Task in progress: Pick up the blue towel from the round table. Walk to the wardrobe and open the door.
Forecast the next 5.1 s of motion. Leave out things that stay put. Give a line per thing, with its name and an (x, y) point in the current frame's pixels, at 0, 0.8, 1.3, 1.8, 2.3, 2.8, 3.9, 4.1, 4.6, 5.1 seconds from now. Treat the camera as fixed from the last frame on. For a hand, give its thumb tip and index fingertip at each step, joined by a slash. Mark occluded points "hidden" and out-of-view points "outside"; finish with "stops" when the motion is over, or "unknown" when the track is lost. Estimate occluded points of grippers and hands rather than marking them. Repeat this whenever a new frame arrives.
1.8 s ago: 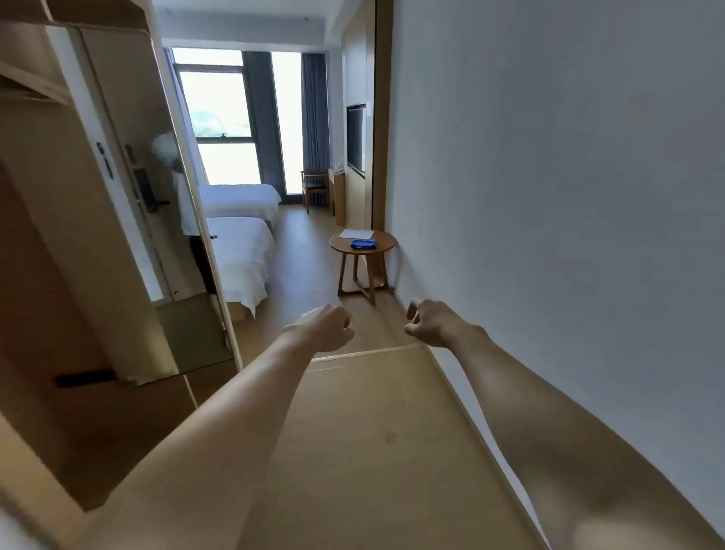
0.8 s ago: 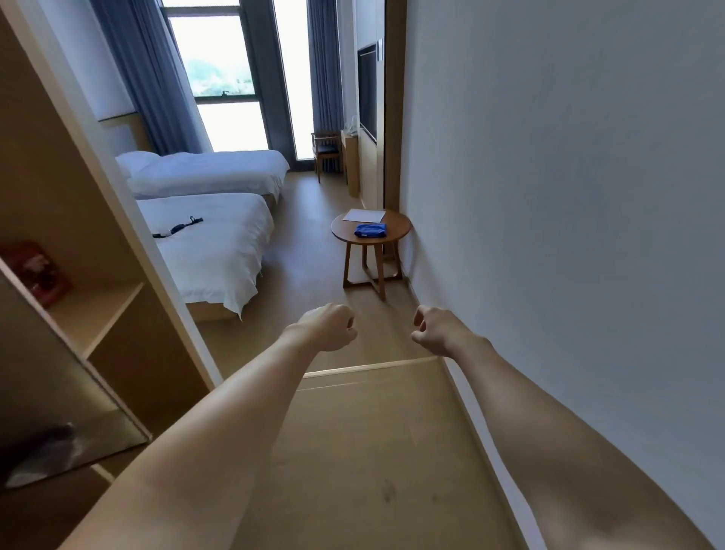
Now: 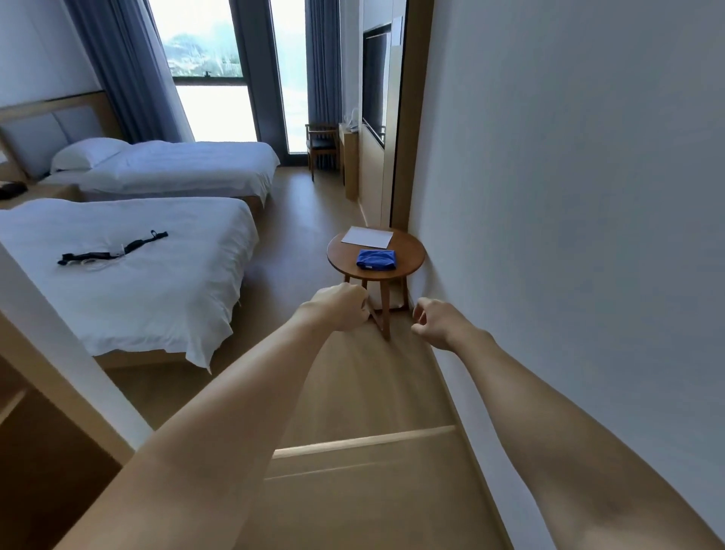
blue towel: (376, 260) (376, 260) (376, 260) (376, 260) (376, 260) (378, 257) (316, 207) (298, 211) (267, 256) (251, 323)
left hand: (364, 306)/(358, 313) (369, 207)/(366, 213) (362, 211)/(360, 213) (362, 226)/(362, 229) (362, 241)/(362, 244) (358, 247)/(356, 249) (297, 209)/(296, 213) (284, 218)/(284, 221) (260, 270)/(259, 276) (262, 338)/(263, 345)
right hand: (414, 327)/(416, 320) (396, 218)/(396, 213) (383, 224)/(384, 222) (382, 234)/(383, 233) (379, 250)/(379, 247) (378, 260)/(375, 253) (315, 202)/(316, 208) (298, 206)/(296, 212) (261, 248)/(258, 253) (238, 312)/(237, 317)

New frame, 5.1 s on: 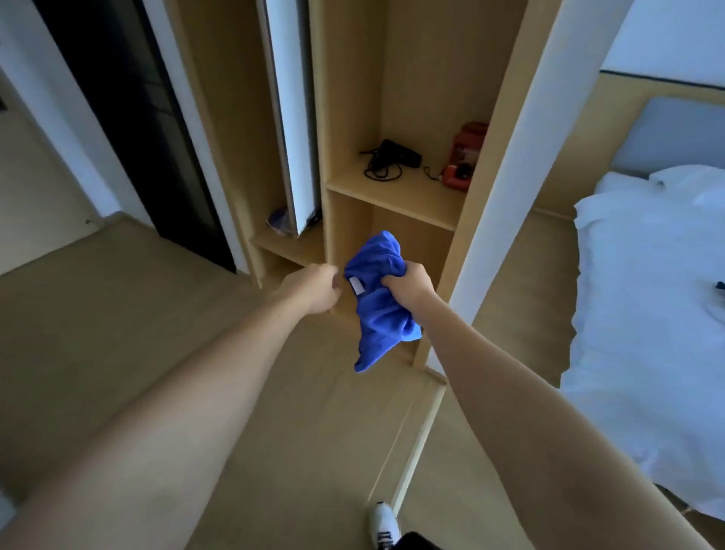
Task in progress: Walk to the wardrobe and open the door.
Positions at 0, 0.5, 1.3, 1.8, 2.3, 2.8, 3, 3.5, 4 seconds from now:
blue towel: (379, 298) (291, 224) (213, 162) (193, 140) (207, 116) (220, 101) (212, 95) (206, 89) (229, 83)
left hand: (337, 287)/(333, 290) (246, 214)/(243, 219) (171, 139)/(170, 144) (160, 114)/(155, 117) (193, 95)/(201, 97) (226, 79)/(225, 81) (232, 72)/(232, 74) (243, 63)/(244, 64) (270, 57)/(269, 57)
right hand: (388, 281)/(386, 282) (298, 207)/(299, 210) (213, 143)/(217, 145) (192, 120)/(201, 125) (211, 103)/(212, 104) (230, 89)/(231, 90) (223, 83)/(225, 85) (218, 74)/(221, 79) (246, 71)/(242, 71)

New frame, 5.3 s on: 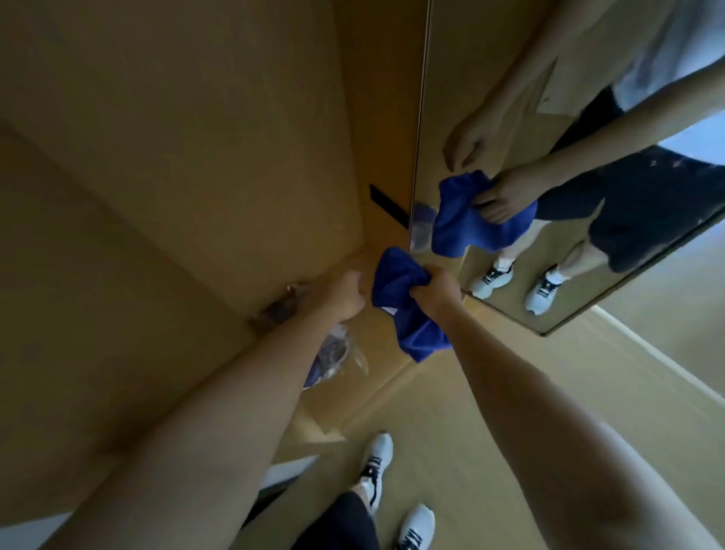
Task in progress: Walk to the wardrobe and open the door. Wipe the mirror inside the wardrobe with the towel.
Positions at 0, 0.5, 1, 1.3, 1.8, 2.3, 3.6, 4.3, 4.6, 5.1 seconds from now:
blue towel: (406, 302) (395, 310) (391, 332) stops
framed full-length mirror: (555, 125) (555, 125) (555, 125) (555, 125) (555, 125) (555, 125) outside outside outside outside
left hand: (360, 291)/(361, 291) (362, 307)/(362, 309) (375, 296)/(372, 300) (383, 274)/(381, 277) (424, 87)/(424, 94) outside outside outside outside outside
right hand: (417, 291)/(412, 282) (405, 310)/(402, 300) (409, 304)/(412, 297) (424, 286)/(421, 282) (568, 94)/(559, 77) outside unknown

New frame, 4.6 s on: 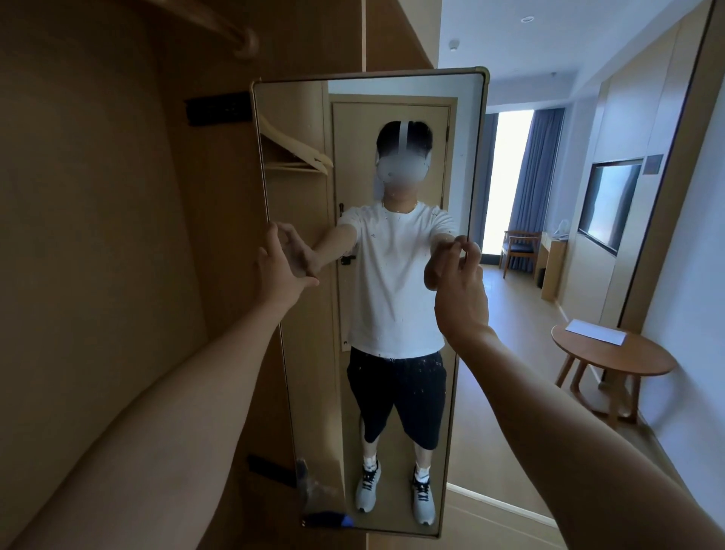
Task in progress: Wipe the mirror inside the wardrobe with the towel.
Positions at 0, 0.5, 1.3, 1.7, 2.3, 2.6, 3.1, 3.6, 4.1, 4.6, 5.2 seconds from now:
framed full-length mirror: (368, 306) (373, 303) (375, 290) (386, 297) (408, 294) (393, 291) (358, 285) (353, 281) (391, 507) stops
left hand: (320, 283)/(275, 223) (320, 282)/(276, 223) (319, 278)/(276, 221) (328, 276)/(296, 225) (351, 276)/(315, 221) (352, 284)/(310, 232) (359, 294)/(311, 238) (334, 309)/(316, 250) (287, 493)/(275, 460) outside outside
right hand: (456, 295)/(461, 249) (459, 300)/(458, 252) (455, 286)/(463, 265) (464, 292)/(477, 272) (500, 294)/(512, 274) (500, 283)/(505, 258) (480, 286)/(474, 258) (469, 302)/(468, 265) (366, 465)/(360, 448) outside outside

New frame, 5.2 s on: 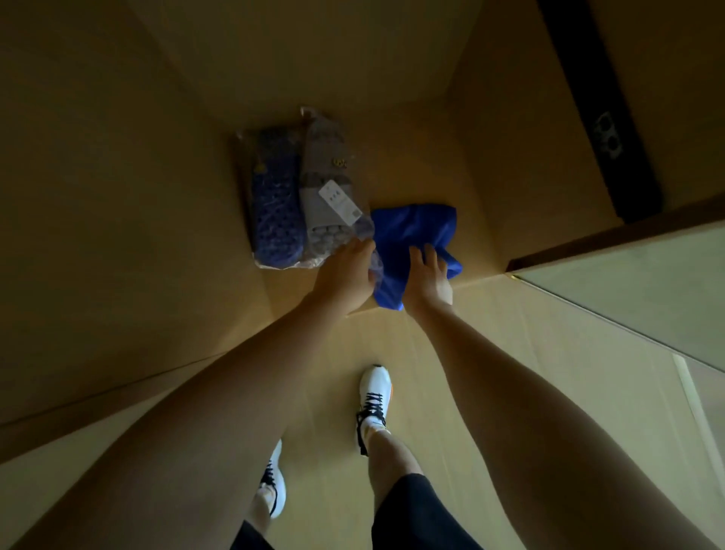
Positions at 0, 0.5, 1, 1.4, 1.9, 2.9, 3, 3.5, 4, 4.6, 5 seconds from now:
blue towel: (412, 247) (404, 291) (458, 459) hidden hidden hidden hidden hidden hidden hidden hidden
left hand: (371, 270)/(370, 254) (362, 270)/(367, 248) (332, 375)/(342, 339) unknown
right hand: (415, 289)/(418, 248) (415, 267)/(431, 245) (529, 387)/(492, 330) unknown

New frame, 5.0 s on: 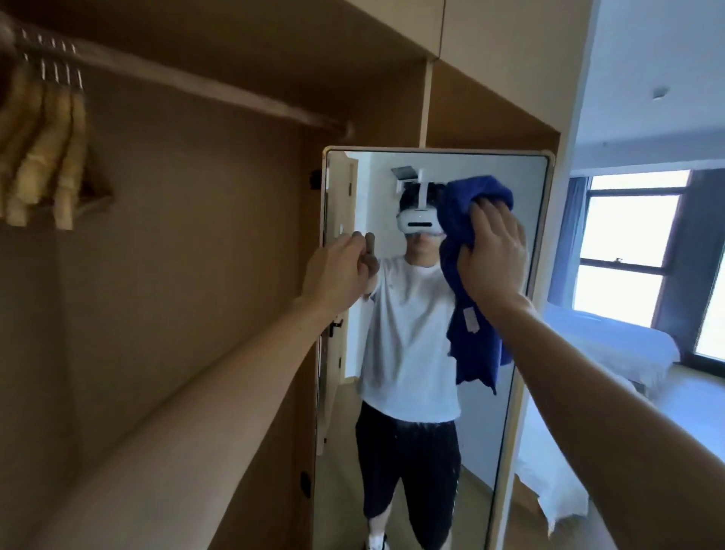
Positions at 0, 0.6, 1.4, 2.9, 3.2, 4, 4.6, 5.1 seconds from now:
blue towel: (476, 272) (453, 281) (423, 288) (428, 364) (456, 345) (417, 411) (417, 344) (426, 268)
left hand: (356, 261)/(361, 260) (343, 276)/(348, 275) (324, 299)/(328, 295) (335, 320)/(338, 318) (343, 318)/(346, 317) (333, 341)/(335, 340) (324, 333)/(329, 333) (327, 311)/(328, 313)
right hand: (473, 240)/(476, 208) (428, 259)/(430, 223) (400, 265)/(402, 227) (419, 353)/(417, 321) (438, 328)/(428, 298) (415, 397)/(401, 369) (375, 349)/(360, 320) (422, 245)/(411, 223)

